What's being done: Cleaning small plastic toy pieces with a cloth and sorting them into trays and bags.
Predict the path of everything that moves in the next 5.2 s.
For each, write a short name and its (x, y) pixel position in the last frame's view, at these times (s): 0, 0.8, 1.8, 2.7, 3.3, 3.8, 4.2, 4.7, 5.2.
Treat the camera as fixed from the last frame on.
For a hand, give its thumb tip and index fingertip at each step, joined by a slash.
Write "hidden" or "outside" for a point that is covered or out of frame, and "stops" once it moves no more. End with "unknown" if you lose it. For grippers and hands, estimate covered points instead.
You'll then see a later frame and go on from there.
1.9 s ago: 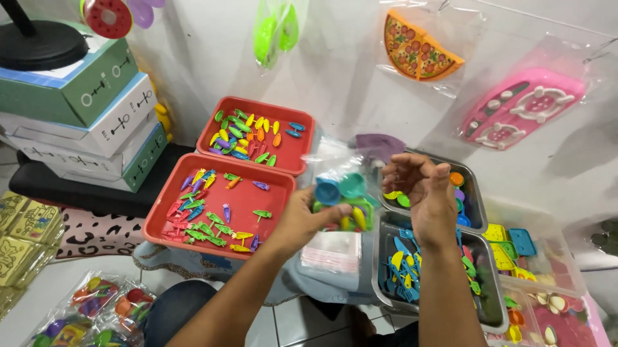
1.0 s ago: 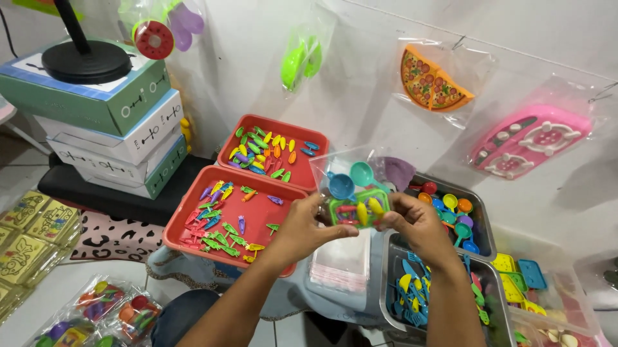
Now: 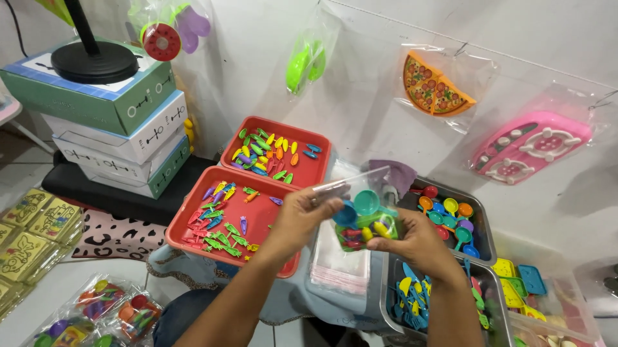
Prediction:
clear bag of toy kitchen pieces with green stove: (363, 212) (336, 241) (32, 297) outside outside outside hidden hidden hidden
left hand: (342, 203)/(343, 183) (329, 204)/(330, 196) (48, 326)/(43, 297) outside outside outside (125, 313)/(93, 302) (350, 256)/(346, 233) (345, 255)/(338, 234)
right hand: (366, 248)/(369, 229) (353, 269)/(348, 255) (246, 338)/(233, 294) (209, 325)/(215, 310) (206, 342)/(210, 324) (194, 346)/(197, 327) (277, 280)/(300, 231) (463, 282)/(464, 252) (499, 272)/(504, 263)

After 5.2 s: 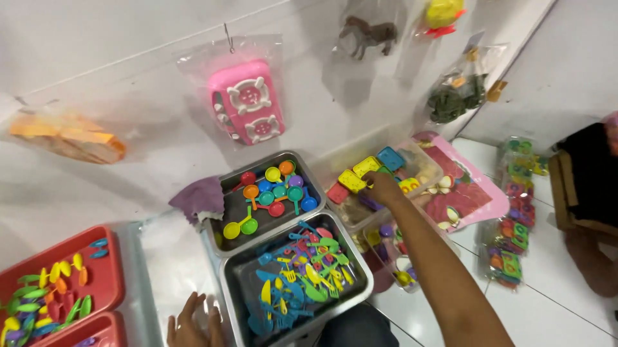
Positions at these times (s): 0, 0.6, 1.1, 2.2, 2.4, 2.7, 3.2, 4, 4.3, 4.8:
yellow toy stove with blue burners: (367, 168) (369, 171) (364, 162) outside outside outside outside outside outside outside
purple cleaning cloth: (200, 200) (200, 200) (200, 200) (206, 178) (189, 183) (200, 254) (173, 312) (171, 303) (176, 308) (175, 314)
left hand: (213, 314)/(195, 299) (205, 327)/(177, 314) outside/(172, 339) outside/(46, 330) outside/(34, 324) outside/(61, 312) outside/(69, 325) outside outside outside/(96, 317)
right hand: (364, 192)/(365, 179) (353, 187)/(360, 184) (387, 170)/(374, 173) (180, 203)/(187, 199) (164, 208)/(172, 201) (152, 298)/(146, 270) outside outside outside outside

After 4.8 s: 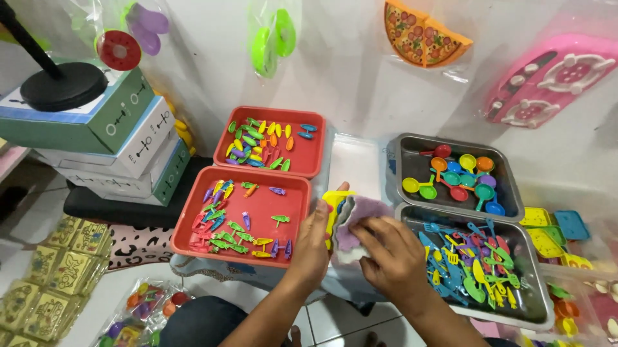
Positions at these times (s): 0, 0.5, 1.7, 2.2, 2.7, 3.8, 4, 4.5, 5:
yellow toy stove with blue burners: (335, 214) (328, 206) (325, 210) (338, 214) hidden (326, 222) (335, 221) (343, 213) (341, 226)
purple cleaning cloth: (359, 227) (343, 234) (342, 239) (356, 230) (363, 242) (349, 256) (357, 259) (357, 275) (360, 237)
left hand: (325, 202)/(348, 188) (317, 207)/(328, 179) (304, 203)/(335, 182) (326, 219)/(344, 189) (333, 222)/(358, 196) (297, 203)/(332, 189) (305, 210)/(341, 206) (342, 218)/(350, 197) (329, 216)/(346, 188)
right hand: (369, 250)/(355, 226) (345, 272)/(336, 246) (359, 273)/(341, 235) (348, 265)/(360, 217) (349, 273)/(347, 235) (347, 265)/(344, 241) (353, 265)/(358, 250) (355, 274)/(354, 258) (360, 258)/(349, 228)

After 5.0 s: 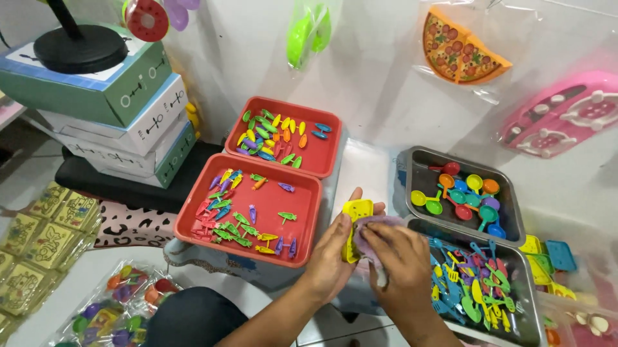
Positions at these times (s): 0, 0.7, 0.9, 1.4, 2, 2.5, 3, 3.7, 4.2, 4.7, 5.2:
yellow toy stove with blue burners: (355, 227) (360, 223) (359, 225) (361, 237) (363, 244) (362, 253) (357, 259) (358, 233) (350, 227) stops
purple cleaning cloth: (375, 241) (365, 258) (360, 259) (376, 252) (387, 241) (389, 245) (380, 242) (371, 249) (371, 254) (364, 256) (358, 263)
left hand: (346, 216)/(362, 190) (340, 218)/(367, 196) (339, 215)/(367, 197) (352, 226)/(370, 203) (356, 221)/(381, 215) (356, 227)/(361, 238) (352, 226)/(361, 241) (343, 211)/(372, 204) (334, 206)/(364, 199) (330, 205)/(359, 192) (334, 212)/(363, 195)
right hand: (369, 263)/(363, 231) (357, 272)/(354, 245) (357, 269)/(349, 244) (372, 261)/(364, 231) (378, 254)/(382, 225) (374, 256)/(376, 224) (377, 251)/(375, 231) (367, 255)/(370, 233) (361, 257)/(368, 235) (362, 264)/(358, 244) (354, 269)/(350, 246)

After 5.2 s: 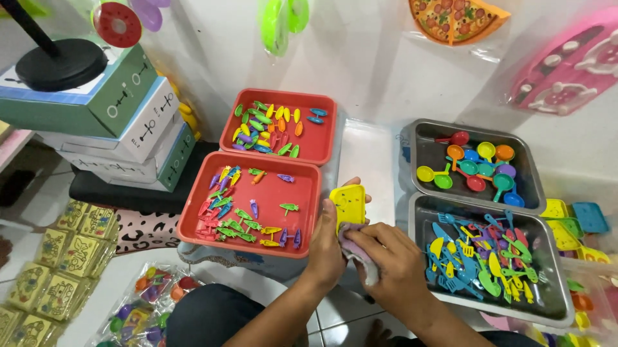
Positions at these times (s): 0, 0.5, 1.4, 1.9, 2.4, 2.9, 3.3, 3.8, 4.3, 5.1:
yellow toy stove with blue burners: (349, 211) (350, 210) (351, 216) (363, 227) (365, 230) (357, 222) (355, 223) (336, 221) (338, 210) (337, 233)
purple cleaning cloth: (357, 251) (363, 253) (375, 245) (372, 246) (379, 235) (376, 231) (379, 224) (387, 231) (356, 240) (369, 213)
left hand: (326, 201)/(357, 181) (330, 199)/(358, 179) (339, 203)/(370, 193) (347, 208)/(377, 199) (351, 209)/(383, 201) (341, 200)/(374, 190) (344, 203)/(371, 193) (339, 201)/(331, 186) (304, 205)/(356, 185) (312, 209)/(344, 178)
right hand: (355, 256)/(347, 234) (361, 265)/(347, 241) (361, 258)/(354, 237) (365, 246)/(365, 220) (372, 239)/(369, 219) (374, 233)/(372, 214) (384, 231)/(373, 210) (388, 233)/(387, 207) (343, 271)/(332, 229) (373, 231)/(368, 224)

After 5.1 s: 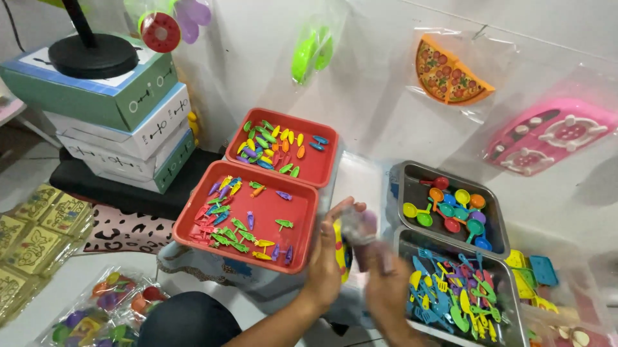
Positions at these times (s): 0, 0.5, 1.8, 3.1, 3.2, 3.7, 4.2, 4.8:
yellow toy stove with blue burners: (341, 251) hidden (338, 250) (368, 205) (373, 215) (358, 224) stops
purple cleaning cloth: (365, 238) (350, 239) (375, 277) (410, 237) (412, 248) (441, 230) (408, 247) (370, 259)
left hand: (323, 225)/(351, 201) (315, 218)/(357, 203) (333, 226)/(385, 225) (378, 178)/(384, 184) (394, 187)/(398, 191) (387, 212)/(378, 201) (417, 228)/(409, 227) (351, 245)/(367, 232)
right hand: (368, 255)/(363, 248) (335, 280)/(333, 243) (346, 298)/(363, 299) (408, 253)/(403, 235) (411, 254)/(403, 237) (472, 205)/(451, 214) (432, 223)/(417, 220) (388, 256)/(381, 227)

